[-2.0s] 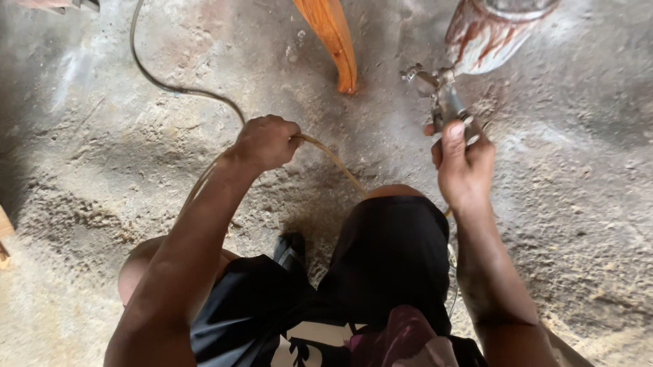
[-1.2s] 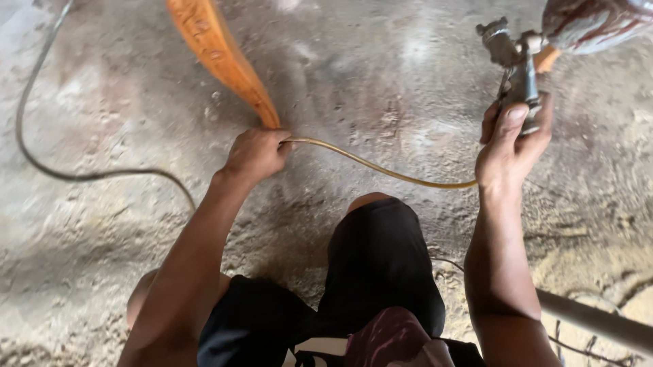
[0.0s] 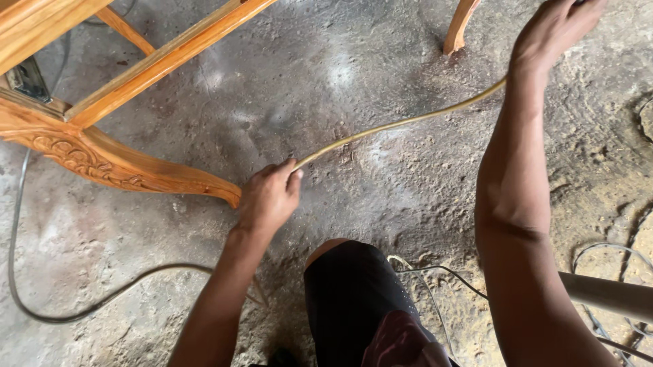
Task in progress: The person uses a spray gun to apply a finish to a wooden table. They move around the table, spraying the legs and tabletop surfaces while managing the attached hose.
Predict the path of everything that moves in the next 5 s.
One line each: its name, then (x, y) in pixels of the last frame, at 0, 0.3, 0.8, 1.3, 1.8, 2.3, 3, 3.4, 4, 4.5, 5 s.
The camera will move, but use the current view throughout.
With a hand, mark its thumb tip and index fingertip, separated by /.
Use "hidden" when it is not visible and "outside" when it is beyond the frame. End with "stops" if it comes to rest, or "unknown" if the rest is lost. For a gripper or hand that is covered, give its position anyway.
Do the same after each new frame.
metal spray gun with paint cup: (580, 3) (470, 27) (247, 139) (218, 168) (391, 74) (316, 125) (452, 96) (479, 86) (506, 32) (535, 28) (555, 25)
long yellowish air hose: (298, 165) (238, 195) (162, 251) (160, 255) (215, 224) (211, 232) (227, 218) (228, 213) (278, 197) (316, 160) (295, 118)
left hand: (295, 177)/(289, 168) (238, 204)/(231, 193) (162, 258)/(160, 249) (163, 261)/(162, 253) (216, 232)/(215, 226) (212, 236)/(211, 227) (227, 225)/(224, 213) (228, 223)/(225, 214) (282, 205)/(274, 194) (314, 175)/(308, 158) (290, 129)/(288, 115)
right hand: outside (469, 52)/(460, 40) (267, 205)/(273, 170) (239, 225)/(237, 181) (380, 147)/(381, 114) (334, 203)/(331, 170) (464, 132)/(431, 132) (491, 131)/(446, 123) (508, 74)/(493, 53) outside (548, 46)/(520, 51)

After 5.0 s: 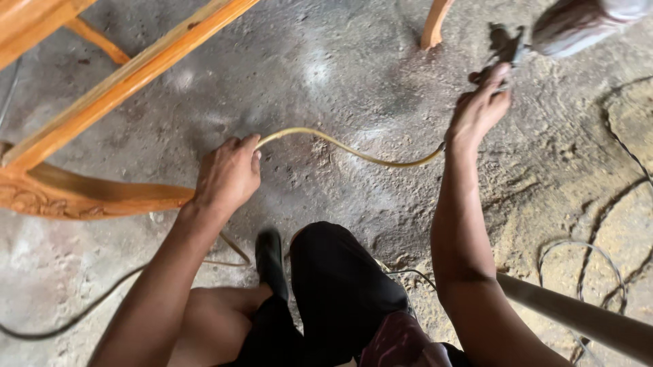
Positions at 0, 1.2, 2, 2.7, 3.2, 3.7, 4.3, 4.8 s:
metal spray gun with paint cup: (518, 46) (443, 72) (419, 68) (477, 38) outside outside outside (553, 2)
long yellowish air hose: (260, 143) (379, 139) (367, 134) (368, 118) (365, 108) (354, 99) (334, 97) (334, 97)
left hand: (255, 156)/(253, 139) (365, 144)/(370, 145) (357, 129)/(355, 133) (364, 124)/(358, 122) (361, 116)/(353, 113) (353, 110)/(345, 105) (339, 106)/(327, 103) (339, 108)/(326, 105)
right hand: (510, 69)/(486, 68) (428, 101)/(448, 103) (409, 97)/(425, 101) (457, 73)/(472, 84) (517, 15)/(530, 14) outside (534, 27)/(520, 9) outside

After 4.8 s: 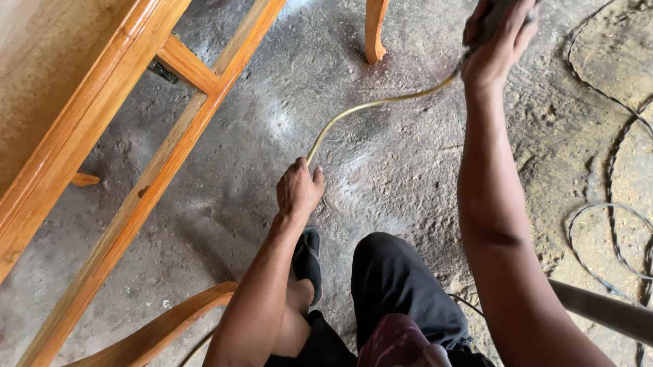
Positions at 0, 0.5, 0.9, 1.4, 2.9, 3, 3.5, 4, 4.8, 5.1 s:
metal spray gun with paint cup: (495, 15) (468, 12) (418, 94) (298, 294) outside outside outside outside hidden outside
long yellowish air hose: (309, 159) (312, 171) (281, 250) (238, 321) outside outside outside outside outside outside
left hand: (318, 169)/(305, 169) (324, 178)/(308, 176) (285, 259)/(278, 258) (239, 332)/(238, 332) outside outside outside outside outside outside
right hand: (528, 2)/outside outside (450, 154)/(420, 116) (339, 341)/(323, 306) outside unknown

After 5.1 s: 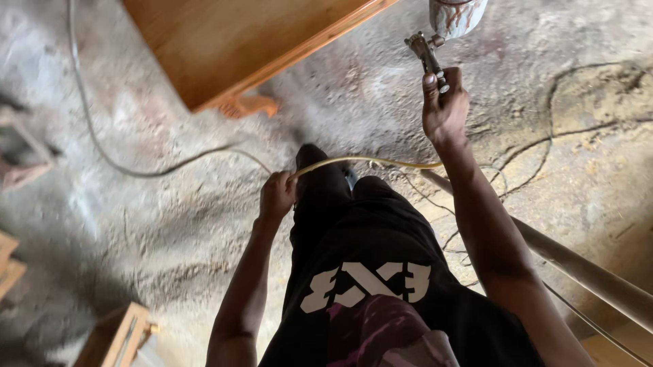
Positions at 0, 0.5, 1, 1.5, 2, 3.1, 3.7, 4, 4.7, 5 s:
metal spray gun with paint cup: (433, 45) outside outside outside outside outside outside outside outside outside
long yellowish air hose: (297, 174) (285, 147) (309, 191) (458, 90) (491, 53) (573, 84) (621, 61) (579, 49) (560, 25) (556, 35)
left hand: (295, 178)/(291, 175) (283, 151)/(282, 152) (314, 191)/(310, 201) (464, 92)/(455, 92) (493, 53)/(486, 56) (574, 87)/(567, 91) (619, 64)/(618, 66) (578, 52)/(574, 60) (567, 26)/(556, 36) (554, 38)/(549, 41)
right hand: (428, 77)/(437, 81) outside outside outside outside outside outside outside outside outside

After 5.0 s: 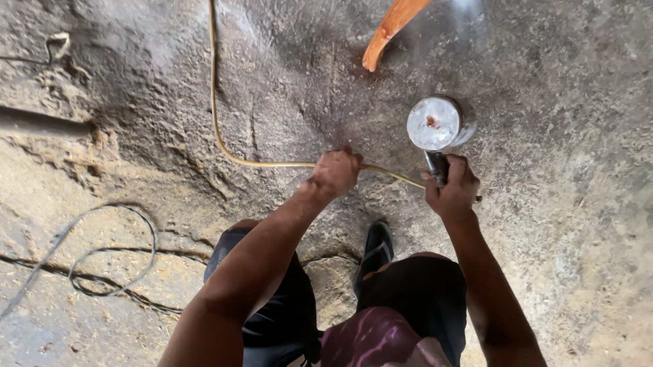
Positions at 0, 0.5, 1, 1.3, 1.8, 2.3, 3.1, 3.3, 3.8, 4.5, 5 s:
metal spray gun with paint cup: (435, 139) (395, 141) (381, 136) (371, 131) (403, 130) (490, 137) (617, 106) (527, 104) outside (521, 51) (527, 128)
long yellowish air hose: (364, 166) (356, 181) (338, 183) (336, 182) (333, 165) (337, 153) (338, 133) (334, 137) (314, 115) (314, 118) (291, 124)
left hand: (357, 164)/(355, 166) (347, 172)/(345, 178) (332, 174)/(329, 182) (329, 174)/(327, 181) (319, 158)/(322, 165) (328, 150)/(330, 149) (333, 136)/(329, 128) (331, 137)/(325, 129) (314, 120)/(307, 110) (312, 118)/(303, 115) (302, 131)/(287, 120)
right hand: (424, 169)/(445, 157) (393, 173)/(408, 164) (376, 164)/(389, 158) (369, 163)/(384, 156) (390, 163)/(409, 153) (448, 191)/(469, 174) (539, 201)/(564, 167) (479, 182)/(504, 157) (588, 122)/(594, 94) (456, 126)/(476, 84) (506, 163)/(524, 132)

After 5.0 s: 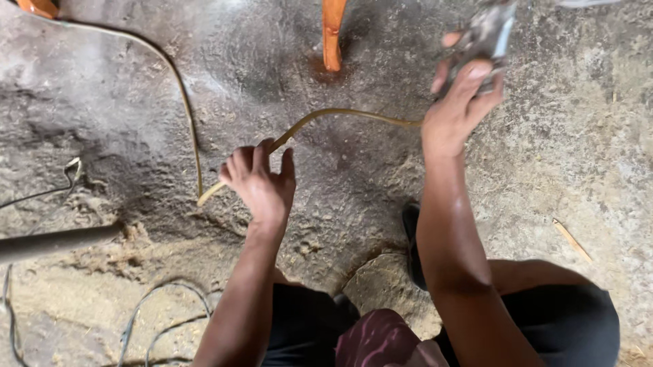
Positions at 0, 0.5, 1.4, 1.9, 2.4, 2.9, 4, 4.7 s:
metal spray gun with paint cup: (490, 31) (508, 22) (428, 96) (386, 120) (367, 129) (369, 122) (382, 105) (420, 72)
long yellowish air hose: (276, 144) (299, 142) (313, 153) (335, 169) (341, 185) (335, 161) (331, 154) (324, 141)
left hand: (290, 146)/(272, 142) (306, 138)/(293, 140) (312, 146)/(304, 152) (325, 162)/(320, 159) (330, 166)/(325, 162) (328, 152)/(319, 152) (325, 151)/(318, 150) (317, 145)/(313, 142)
right hand: (487, 74)/(491, 37) (511, 54)/(482, 42) (431, 117)/(406, 125) (374, 157)/(377, 154) (358, 165)/(370, 161) (361, 161)/(372, 151) (373, 149)/(377, 144) (404, 129)/(413, 104)

